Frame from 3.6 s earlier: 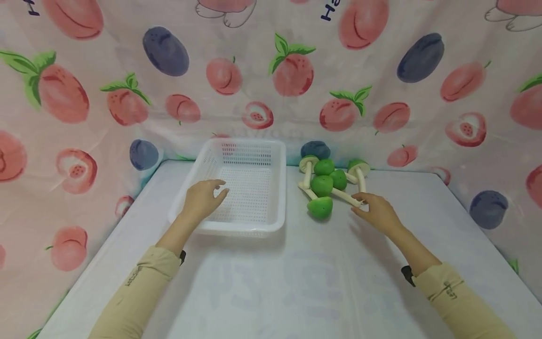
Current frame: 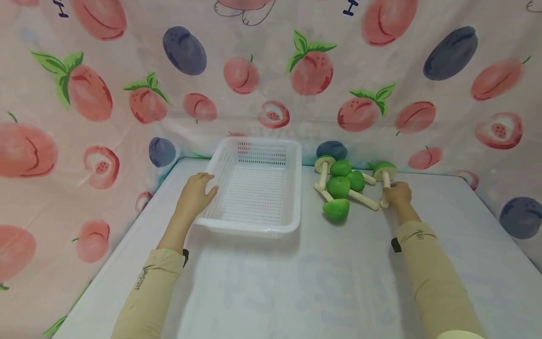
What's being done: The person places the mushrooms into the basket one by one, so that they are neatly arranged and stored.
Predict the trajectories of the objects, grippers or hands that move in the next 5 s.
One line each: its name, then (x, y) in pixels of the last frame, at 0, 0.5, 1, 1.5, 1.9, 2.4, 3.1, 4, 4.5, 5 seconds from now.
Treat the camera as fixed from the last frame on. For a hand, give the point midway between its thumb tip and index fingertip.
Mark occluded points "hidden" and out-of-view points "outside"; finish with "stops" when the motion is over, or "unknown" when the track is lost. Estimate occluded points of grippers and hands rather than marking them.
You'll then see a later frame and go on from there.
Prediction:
green-capped toy mushroom: (386, 177) (386, 174) (377, 166) (357, 155) (334, 151) (304, 147) (266, 132) (242, 138) (241, 155) (242, 166)
right hand: (390, 187) (390, 186) (380, 177) (361, 167) (340, 163) (312, 158) (274, 145) (249, 151) (247, 167) (247, 176)

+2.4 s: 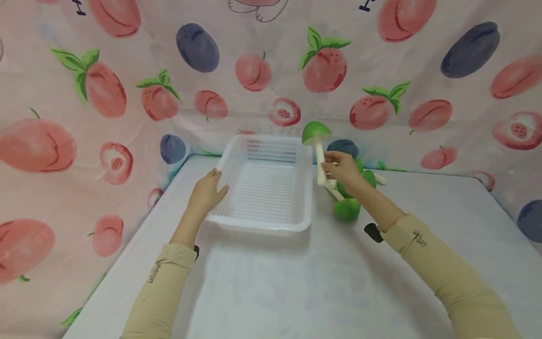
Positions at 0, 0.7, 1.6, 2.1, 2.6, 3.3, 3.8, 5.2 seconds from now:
green-capped toy mushroom: (318, 145) (280, 130) (254, 136) (251, 153) (251, 164) stops
right hand: (323, 157) (285, 143) (258, 150) (255, 165) (255, 174) (255, 173) (259, 164) (254, 141)

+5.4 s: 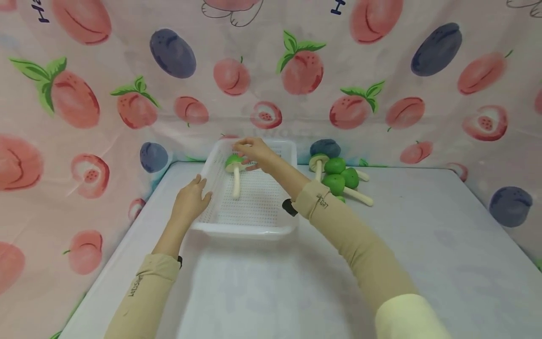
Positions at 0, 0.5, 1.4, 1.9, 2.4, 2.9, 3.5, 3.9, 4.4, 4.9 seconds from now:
green-capped toy mushroom: (340, 199) (340, 199) (340, 199) (340, 199) (340, 199) (340, 199) (329, 205) (326, 206) (322, 204) (318, 197)
right hand: (235, 147) (242, 156) (296, 173) (326, 185) (336, 192) (334, 198) (329, 203) (326, 203) (322, 197) (320, 188)

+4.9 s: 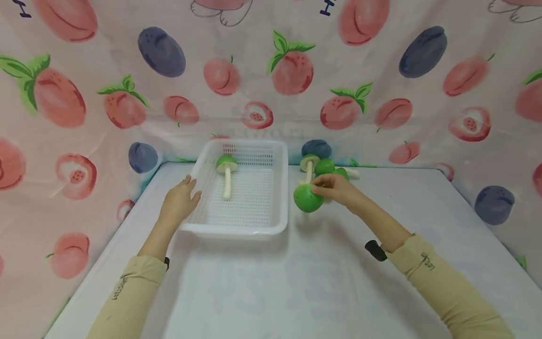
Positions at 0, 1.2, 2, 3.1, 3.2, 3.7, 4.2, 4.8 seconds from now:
green-capped toy mushroom: (307, 196) (270, 181) (258, 181) (238, 182) (238, 181) (238, 188) stops
right hand: (311, 188) (273, 175) (258, 176) (237, 176) (238, 175) (240, 185) stops

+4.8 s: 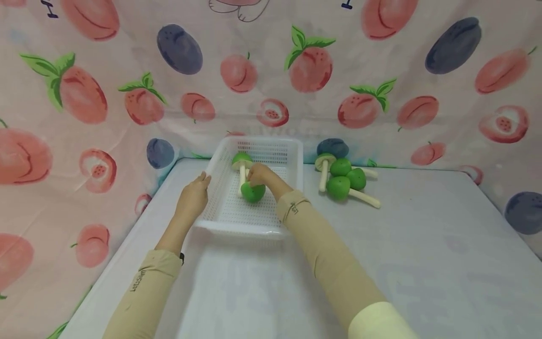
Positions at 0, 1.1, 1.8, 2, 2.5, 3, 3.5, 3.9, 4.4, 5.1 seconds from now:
right hand: (250, 185) (246, 171) (248, 172) (259, 175) (297, 194) (343, 207) (361, 205) (363, 195) (358, 194) (358, 195)

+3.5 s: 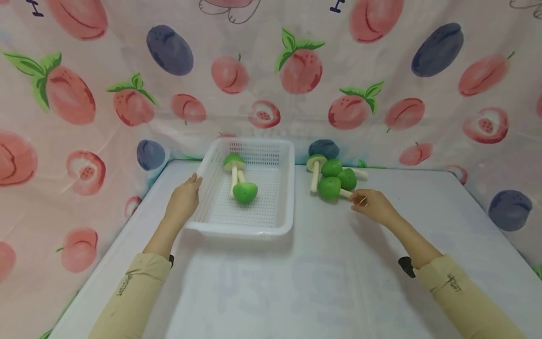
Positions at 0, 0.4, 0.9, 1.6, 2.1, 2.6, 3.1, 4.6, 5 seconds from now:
green-capped toy mushroom: (339, 192) (339, 192) (338, 192) (340, 193) (339, 189) (328, 181) (317, 171) (278, 160) (261, 151)
right hand: (351, 204) (353, 195) (348, 194) (349, 195) (347, 190) (336, 186) (323, 179) (283, 167) (266, 161)

